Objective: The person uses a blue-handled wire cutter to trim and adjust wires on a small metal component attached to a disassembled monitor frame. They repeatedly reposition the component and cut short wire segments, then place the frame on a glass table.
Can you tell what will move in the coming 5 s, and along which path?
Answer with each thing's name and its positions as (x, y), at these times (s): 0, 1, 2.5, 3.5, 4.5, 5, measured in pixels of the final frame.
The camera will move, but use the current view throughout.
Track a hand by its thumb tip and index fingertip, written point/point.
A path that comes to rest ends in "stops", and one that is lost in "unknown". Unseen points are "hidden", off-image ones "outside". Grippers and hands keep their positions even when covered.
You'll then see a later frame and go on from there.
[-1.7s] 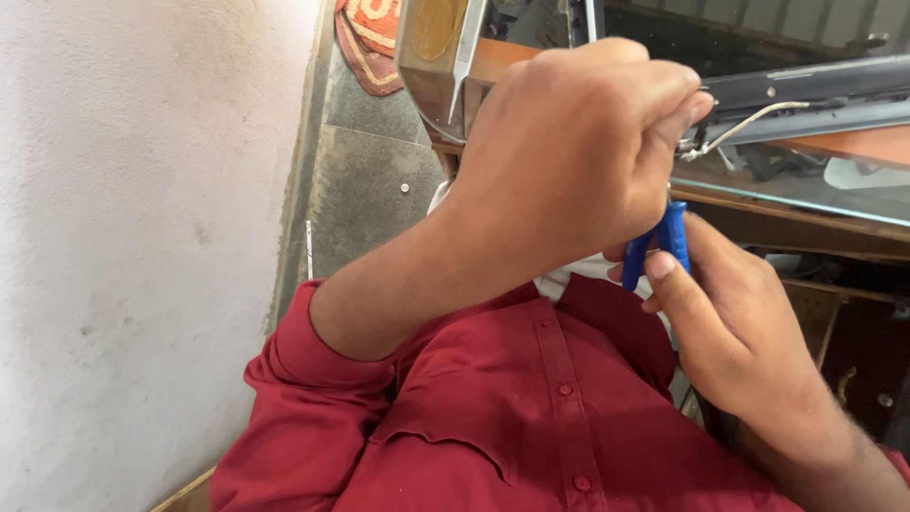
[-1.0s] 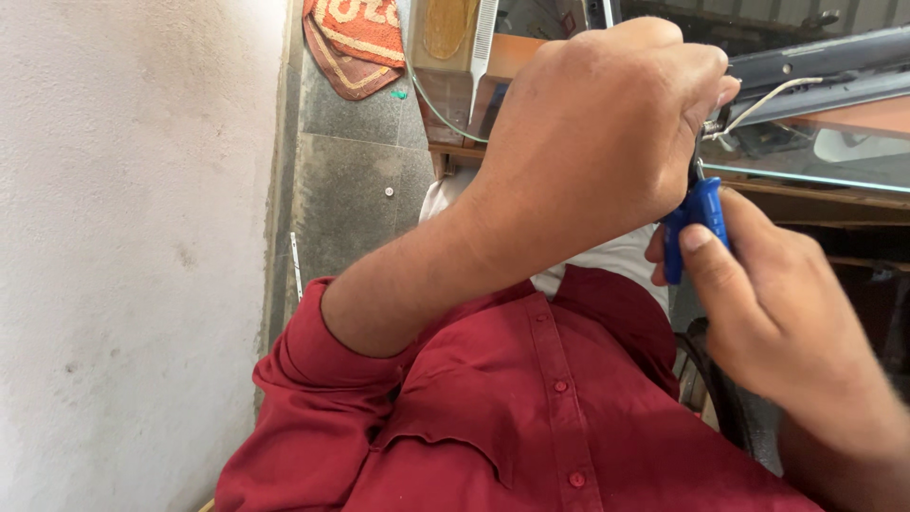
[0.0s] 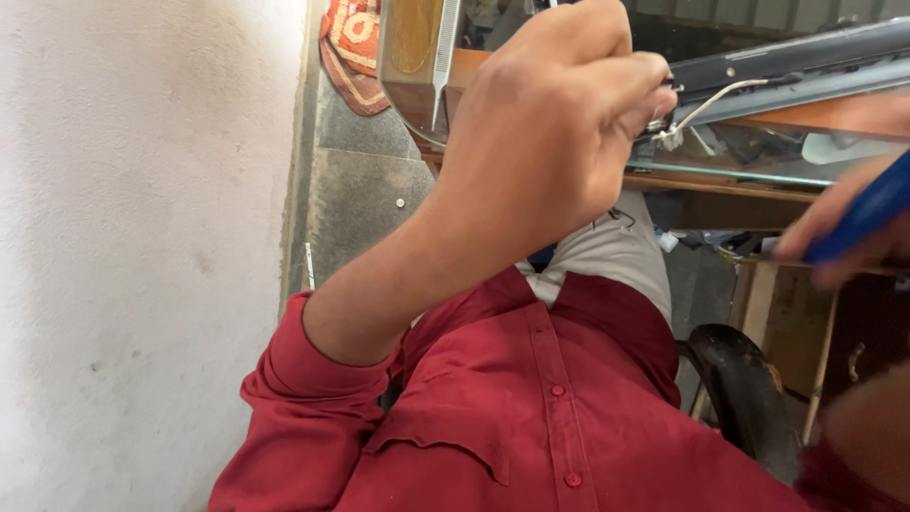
blue-handled wire cutter: (867, 210) (719, 51) (746, 37) (784, 33) (842, 16) (877, 21)
laptop screen in black frame: (754, 31) (631, 26) (651, 25) (667, 31) (697, 20) (735, 1)
small metal hinge: (658, 125) (623, 122) (628, 114) (663, 118) (686, 127) (700, 106)
left hand: (665, 101)/(649, 89) (620, 95)/(621, 82) (603, 120)/(596, 103) (652, 139)/(665, 100) (654, 186)/(690, 152) (644, 139)/(674, 91)
right hand: (841, 200)/(820, 124) (763, 119)/(784, 27) (781, 96)/(789, 33) (797, 81)/(809, 28) (821, 67)/(812, 72) (854, 69)/(834, 85)

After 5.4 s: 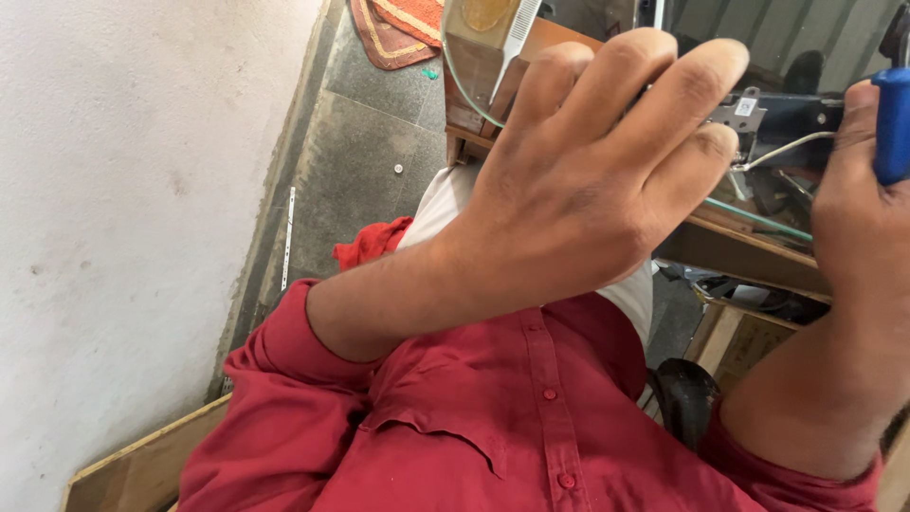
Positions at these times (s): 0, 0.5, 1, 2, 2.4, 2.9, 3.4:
blue-handled wire cutter: (892, 107) (893, 153) (883, 108) (863, 104) (851, 104) (855, 107) (850, 113)
laptop screen in black frame: (789, 50) (799, 58) (739, 56) (727, 57) (724, 59) (722, 64) (721, 72)
small metal hinge: (739, 121) (720, 128) (695, 131) (700, 126) (689, 131) (688, 143) (700, 165)
left hand: (668, 164)/(694, 129) (666, 164)/(685, 129) (674, 162)/(688, 133) (671, 164)/(695, 131) (658, 119)/(690, 119) (656, 128)/(666, 115) (666, 191)/(699, 196)
right hand: (862, 140)/(838, 150) (812, 142)/(836, 131) (728, 156)/(806, 97) (720, 147)/(804, 88) (722, 133)/(803, 81) (728, 135)/(805, 95) (712, 135)/(793, 106)

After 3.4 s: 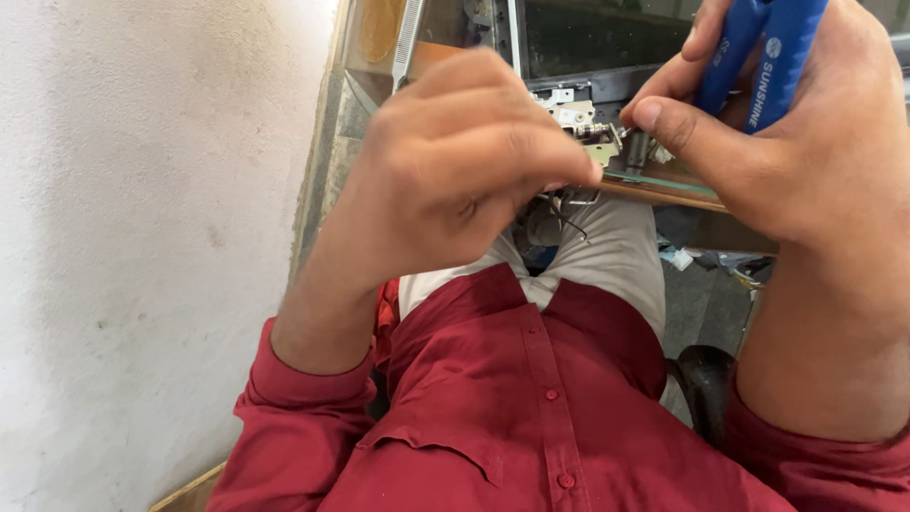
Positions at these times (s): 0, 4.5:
laptop screen in black frame: (604, 40) outside
small metal hinge: (586, 131) (553, 111)
left hand: (567, 163)/(585, 161) (569, 104)/(574, 56)
right hand: (635, 103)/(702, 58) outside

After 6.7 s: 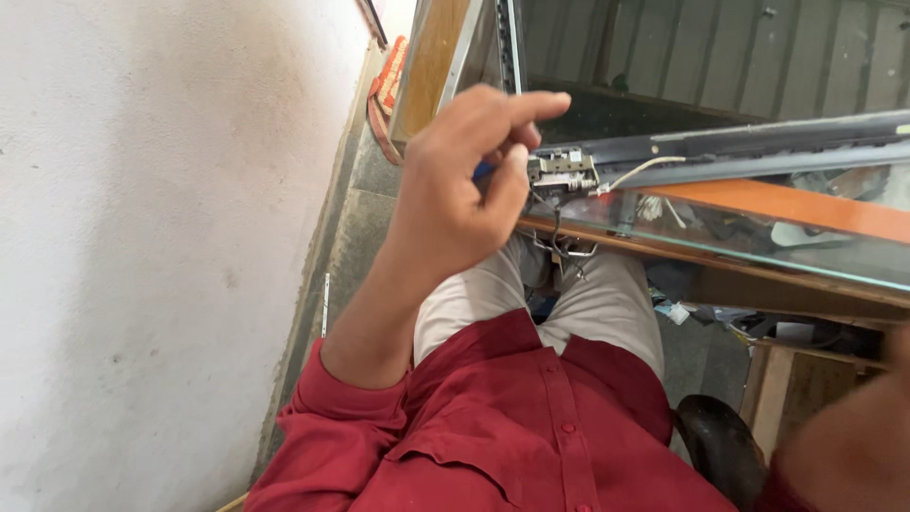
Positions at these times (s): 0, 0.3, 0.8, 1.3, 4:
laptop screen in black frame: (697, 71) (694, 63) (695, 67) (694, 71) (721, 48)
left hand: (511, 153)/(550, 109) (533, 175)/(524, 142) (533, 161)/(517, 131) (536, 169)/(527, 138) (435, 74)/(398, 100)
right hand: (791, 239)/(806, 226) (703, 162)/(715, 161) (620, 426)/(619, 404) (649, 424)/(629, 407) unknown

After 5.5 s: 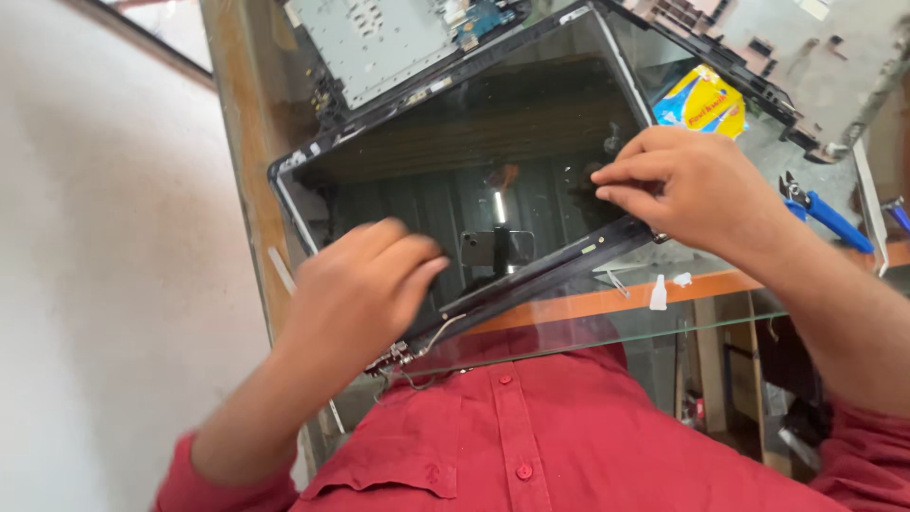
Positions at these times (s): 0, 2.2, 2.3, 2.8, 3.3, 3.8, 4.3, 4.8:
left hand: (437, 261)/(424, 256) (517, 43)/(561, 24) (449, 69)/(472, 63) (182, 353)/(174, 366) (394, 425)/(335, 397) (401, 418)/(356, 400) (398, 439)/(353, 423) (392, 450)/(374, 448)
right hand: (607, 195)/(600, 177) (630, 157)/(625, 145) (607, 166)/(605, 155) (622, 148)/(622, 132) (654, 265)/(655, 244) (640, 473)/(650, 455) (610, 473)/(626, 455) (638, 457)/(638, 457)

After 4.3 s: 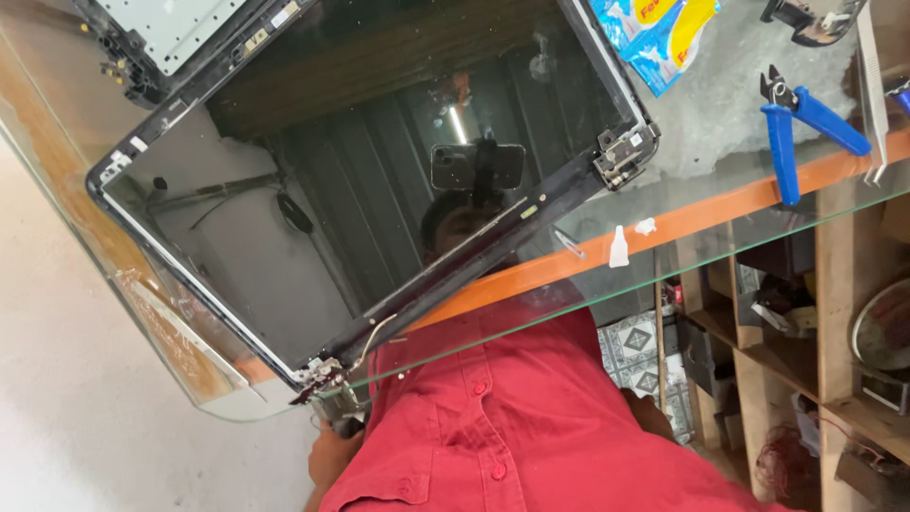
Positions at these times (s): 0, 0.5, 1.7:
left hand: (377, 413)/(330, 405) (375, 422)/(358, 422) (633, 258)/(630, 251)
right hand: (590, 402)/(604, 379) (615, 381)/(616, 377) (666, 247)/(669, 229)

